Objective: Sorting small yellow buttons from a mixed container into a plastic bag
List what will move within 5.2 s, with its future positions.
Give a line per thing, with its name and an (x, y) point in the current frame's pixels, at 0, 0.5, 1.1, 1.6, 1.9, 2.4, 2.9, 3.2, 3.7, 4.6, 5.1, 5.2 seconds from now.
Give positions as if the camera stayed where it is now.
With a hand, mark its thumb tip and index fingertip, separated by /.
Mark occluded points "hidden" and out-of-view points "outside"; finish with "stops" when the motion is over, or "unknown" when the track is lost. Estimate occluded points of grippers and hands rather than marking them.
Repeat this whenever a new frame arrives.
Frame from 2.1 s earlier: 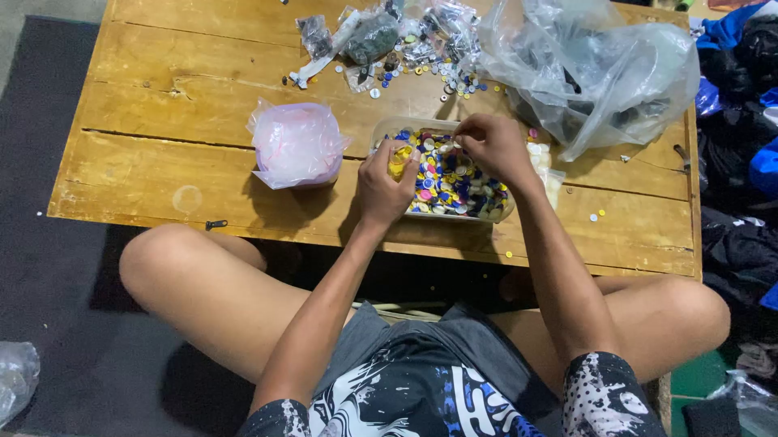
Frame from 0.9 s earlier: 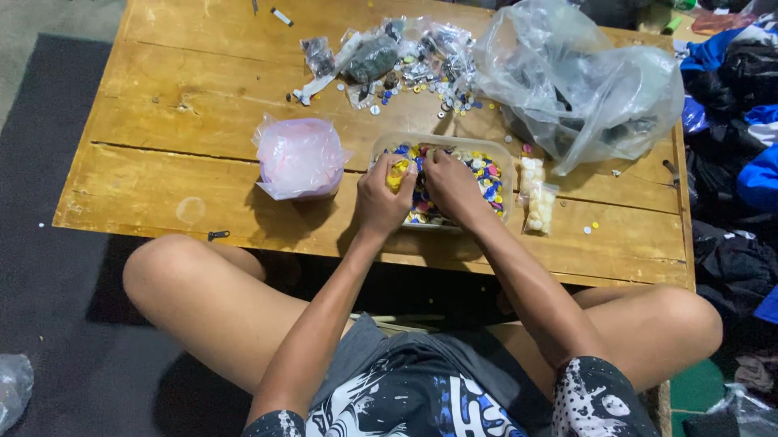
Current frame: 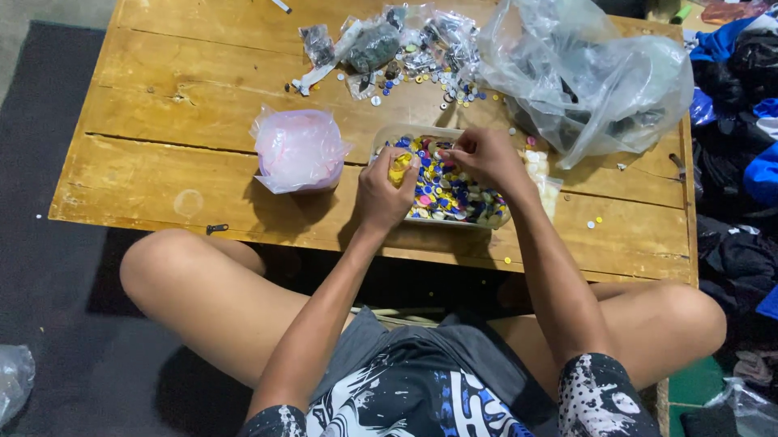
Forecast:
small clear plastic bag of yellow buttons: (400, 166) (399, 165) (397, 167) (397, 169) (399, 167) (398, 167) (398, 168) (398, 167) (396, 167) (420, 181) stops
left hand: (415, 163)/(408, 162) (414, 161)/(406, 159) (414, 163)/(407, 161) (412, 163)/(407, 159) (413, 161)/(407, 157) (414, 163)/(408, 161) (416, 162)/(409, 161) (415, 163)/(407, 160) (414, 163)/(406, 159) (436, 186)/(424, 175) (439, 185)/(429, 177) (442, 186)/(435, 176)
right hand: (447, 160)/(453, 155) (431, 172)/(432, 165) (435, 156)/(428, 148) (424, 157)/(418, 144) (428, 156)/(420, 148) (435, 162)/(437, 151) (435, 158)/(443, 147) (428, 160)/(429, 151) (413, 180)/(416, 176) (461, 159)/(437, 132) (445, 165)/(423, 148) (452, 158)/(426, 145)

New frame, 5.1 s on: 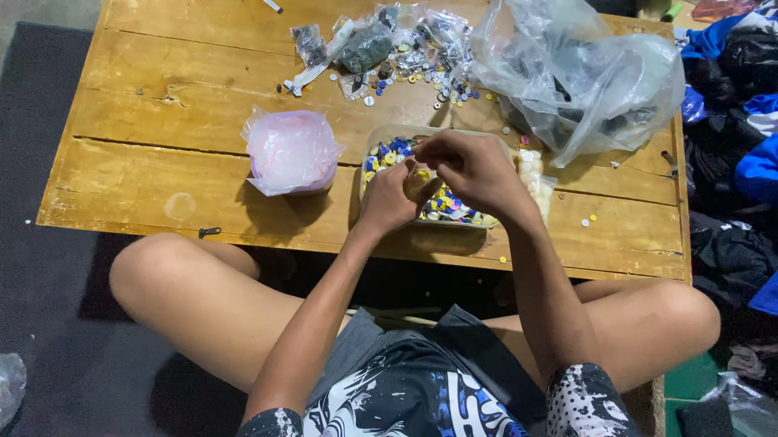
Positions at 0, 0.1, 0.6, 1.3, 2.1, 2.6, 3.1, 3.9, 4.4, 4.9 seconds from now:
small clear plastic bag of yellow buttons: (418, 180) (418, 179) (394, 166) (391, 168) (388, 167) (387, 168) (388, 168) (401, 173) (415, 181) (413, 179)
left hand: (433, 186)/(422, 178) (435, 188)/(428, 177) (417, 160)/(402, 158) (413, 159)/(402, 160) (406, 157)/(396, 160) (406, 157)/(397, 161) (408, 158)/(397, 161) (422, 167)/(409, 166) (432, 189)/(425, 174) (433, 181)/(424, 170)
right hand: (437, 166)/(416, 150) (444, 159)/(418, 146) (432, 183)/(423, 181) (429, 175)/(430, 167) (422, 192)/(417, 179) (440, 166)/(425, 151) (436, 146)/(433, 142) (440, 155)/(438, 138) (435, 166)/(421, 150) (439, 158)/(432, 143)

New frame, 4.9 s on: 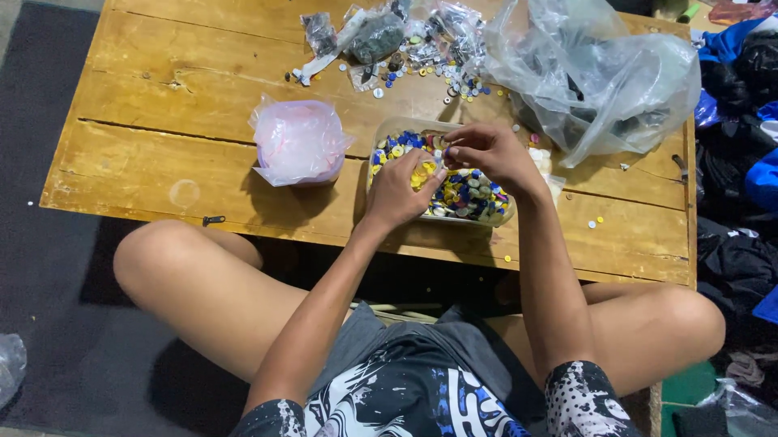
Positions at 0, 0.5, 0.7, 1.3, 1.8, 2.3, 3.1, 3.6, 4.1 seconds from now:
small clear plastic bag of yellow buttons: (423, 174) (424, 176) (424, 177) (425, 177) (425, 176) (374, 141) (363, 144) (368, 144) (379, 151)
left hand: (443, 177)/(434, 165) (439, 182)/(433, 167) (437, 184)/(431, 172) (439, 185)/(426, 174) (431, 182)/(419, 180) (392, 131)/(390, 134) (383, 128)/(382, 131) (389, 131)/(385, 131) (401, 141)/(396, 142)
right hand: (450, 153)/(444, 138) (450, 150)/(443, 140) (459, 153)/(447, 140) (464, 147)/(450, 125) (430, 166)/(422, 142) (417, 166)/(403, 143) (441, 181)/(429, 168) (387, 179)/(388, 172) (457, 167)/(449, 151)

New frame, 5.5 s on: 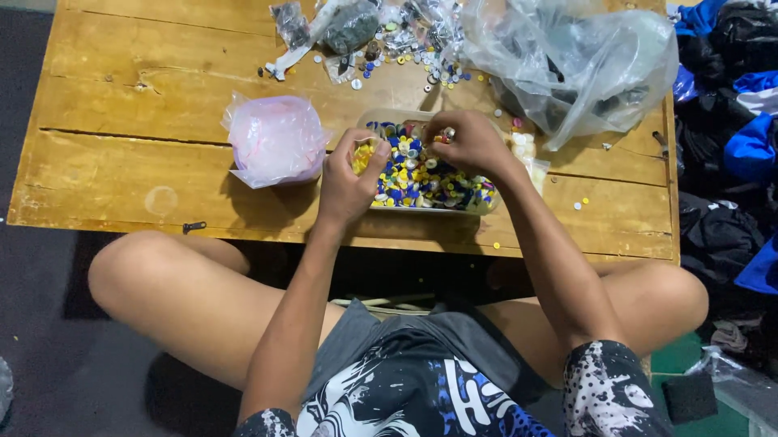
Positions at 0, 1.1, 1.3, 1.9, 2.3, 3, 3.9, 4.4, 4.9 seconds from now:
small clear plastic bag of yellow buttons: (363, 155) (367, 158) (368, 158) (360, 157) (358, 155) (359, 154) (413, 170) stops
left hand: (387, 143)/(379, 143) (391, 147)/(383, 146) (390, 147)/(383, 144) (385, 144)/(377, 143) (383, 141)/(375, 140) (383, 143)/(376, 141) (428, 186)/(418, 165) (426, 189)/(418, 168) (417, 194)/(422, 167)
right hand: (428, 147)/(425, 140) (426, 167)/(427, 161) (433, 155)/(425, 146) (400, 149)/(399, 158) (396, 170)/(390, 167) (401, 169)/(402, 160) (469, 159)/(442, 138) (443, 154)/(424, 142) (435, 157)/(420, 140)

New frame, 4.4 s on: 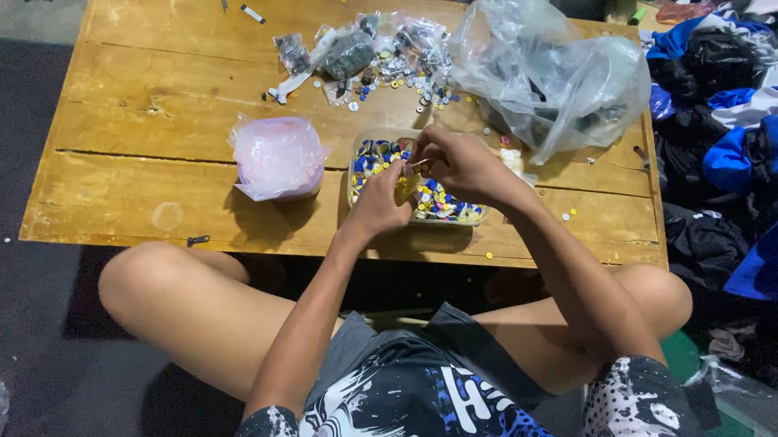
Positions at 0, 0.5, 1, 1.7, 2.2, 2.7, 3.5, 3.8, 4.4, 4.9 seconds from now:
small clear plastic bag of yellow buttons: (405, 186) (406, 182) (404, 181) (412, 175) (402, 167) (385, 160) (390, 173) (400, 181) stops
left hand: (417, 200)/(409, 180) (409, 204)/(413, 179) (411, 200)/(414, 173) (409, 196)/(415, 176) (414, 185)/(401, 160) (396, 170)/(383, 155) (415, 177)/(397, 153) (424, 188)/(411, 165) (417, 196)/(412, 172) (405, 204)/(410, 174)
right hand: (431, 165)/(413, 155) (423, 168)/(409, 153) (424, 187)/(423, 172) (434, 174)/(425, 171) (462, 160)/(456, 155) (419, 178)/(417, 173) (440, 136)/(431, 138) (446, 152)/(427, 144) (430, 166)/(414, 155) (422, 169)/(407, 158)

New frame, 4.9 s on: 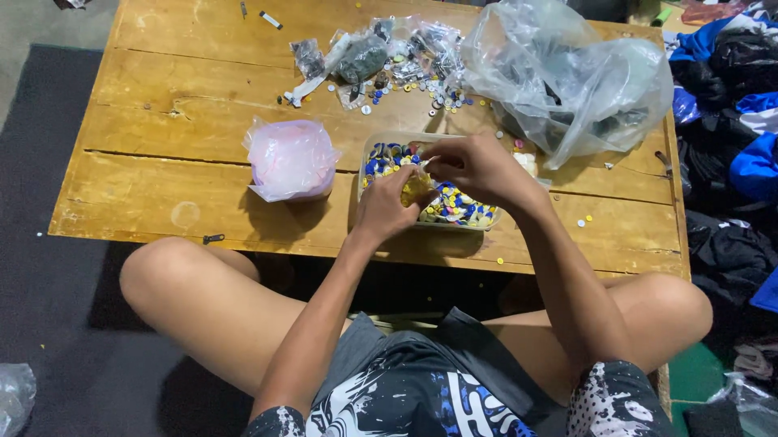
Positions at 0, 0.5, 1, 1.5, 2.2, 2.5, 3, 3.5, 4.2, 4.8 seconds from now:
small clear plastic bag of yellow buttons: (416, 187) (415, 188) (418, 186) (404, 177) (394, 174) (395, 173) (395, 172) (395, 174) (415, 188) (415, 189)
left hand: (414, 208)/(419, 178) (427, 194)/(420, 179) (435, 190)/(419, 179) (422, 178)/(410, 171) (417, 171)/(402, 164) (416, 168)/(401, 162) (416, 167)/(399, 159) (414, 171)/(399, 165) (414, 203)/(415, 176) (421, 201)/(414, 179)
right hand: (431, 173)/(416, 162) (449, 136)/(439, 118) (496, 102)/(491, 85) (495, 134)/(479, 131) (438, 171)/(431, 158) (461, 160)/(450, 157) (421, 184)/(420, 179) (441, 165)/(435, 161) (443, 171)/(421, 164) (434, 175)/(420, 169)

